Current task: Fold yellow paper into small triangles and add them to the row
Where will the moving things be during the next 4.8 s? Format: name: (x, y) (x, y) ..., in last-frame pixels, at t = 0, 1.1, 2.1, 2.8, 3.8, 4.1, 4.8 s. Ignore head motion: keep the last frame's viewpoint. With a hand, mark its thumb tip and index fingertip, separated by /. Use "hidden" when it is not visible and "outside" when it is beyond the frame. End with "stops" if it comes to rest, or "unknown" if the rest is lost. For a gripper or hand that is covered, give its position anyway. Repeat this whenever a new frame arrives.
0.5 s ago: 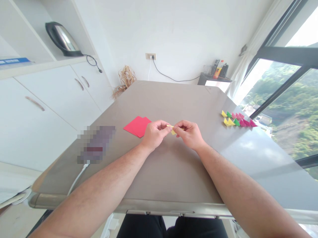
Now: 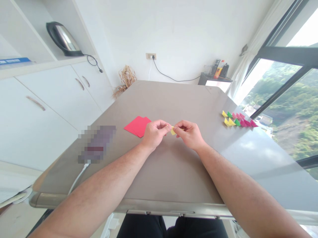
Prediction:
folded yellow origami paper: (172, 131) (171, 132) (169, 126) (172, 125) (172, 123) (174, 122) (174, 134)
left hand: (172, 126)/(170, 129) (170, 127)/(169, 131) (172, 123)/(171, 120) (176, 132)/(174, 122) (175, 129)/(171, 121) (169, 121)/(169, 120) (175, 133)/(171, 137)
right hand: (174, 129)/(176, 132) (172, 129)/(174, 133) (171, 129)/(167, 130) (173, 130)/(172, 128) (174, 127)/(170, 129) (173, 126)/(172, 127) (175, 136)/(177, 138)

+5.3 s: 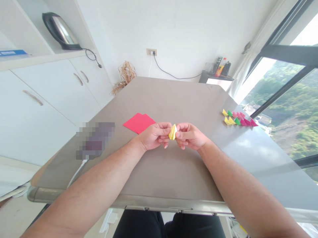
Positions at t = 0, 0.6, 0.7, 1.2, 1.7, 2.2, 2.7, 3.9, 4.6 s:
left hand: (174, 130)/(170, 135) (171, 134)/(171, 135) (172, 134)/(172, 135) (171, 132)/(170, 135) (172, 135)/(170, 140) (171, 134)/(173, 137) (175, 136)/(172, 141) (171, 133)/(173, 133) (168, 133)/(170, 135)

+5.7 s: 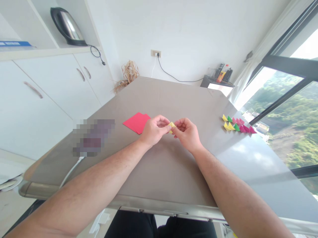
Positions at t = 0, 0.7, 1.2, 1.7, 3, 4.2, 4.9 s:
left hand: (173, 126)/(169, 124) (172, 124)/(170, 124) (172, 124)/(170, 125) (171, 123)/(169, 124) (174, 127)/(172, 127) (175, 127)/(171, 130) (171, 125)/(168, 130)
right hand: (170, 127)/(175, 126) (168, 127)/(171, 130) (169, 127)/(174, 132) (170, 128)/(173, 133) (174, 125)/(176, 130) (176, 125)/(179, 129) (172, 130)/(174, 137)

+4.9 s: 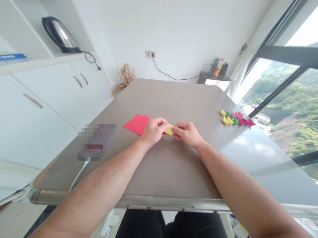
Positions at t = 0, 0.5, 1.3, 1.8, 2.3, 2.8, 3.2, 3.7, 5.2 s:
folded yellow origami paper: (169, 130) (172, 123) (174, 124) (173, 123) (172, 123) (172, 123) (173, 124) (172, 122) (171, 122)
left hand: (171, 124)/(168, 128) (172, 126)/(169, 121) (173, 125)/(171, 123) (172, 125)/(171, 122) (169, 125)/(170, 122) (170, 124)/(170, 124) (170, 124)/(170, 124) (173, 123)/(169, 120) (175, 124)/(170, 120)
right hand: (172, 129)/(174, 135) (174, 124)/(176, 122) (176, 126)/(177, 125) stops

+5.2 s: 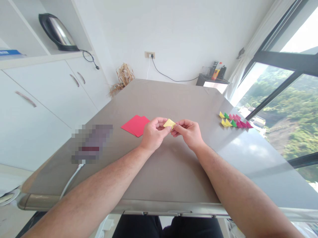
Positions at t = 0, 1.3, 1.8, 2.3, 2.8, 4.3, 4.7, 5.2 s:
left hand: (173, 127)/(169, 122) (176, 128)/(172, 130) stops

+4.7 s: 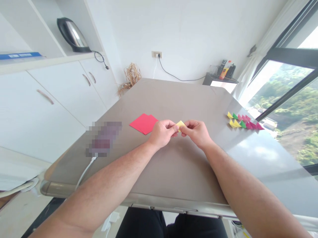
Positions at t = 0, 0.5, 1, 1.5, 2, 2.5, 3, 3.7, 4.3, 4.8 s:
left hand: (181, 126)/(177, 130) (180, 126)/(177, 129) (179, 127)/(179, 127) (179, 126)/(176, 127) (177, 125)/(175, 123) (177, 127)/(174, 125) (182, 127)/(179, 127) (183, 126)/(178, 125) (178, 126)/(174, 125) (179, 125)/(175, 125)
right hand: (179, 127)/(182, 132) (180, 124)/(182, 130) (177, 123)/(176, 126) (179, 125)/(179, 128) (179, 126)/(178, 124) (180, 126)/(181, 126) (179, 127)/(182, 129) (181, 128)/(182, 125) stops

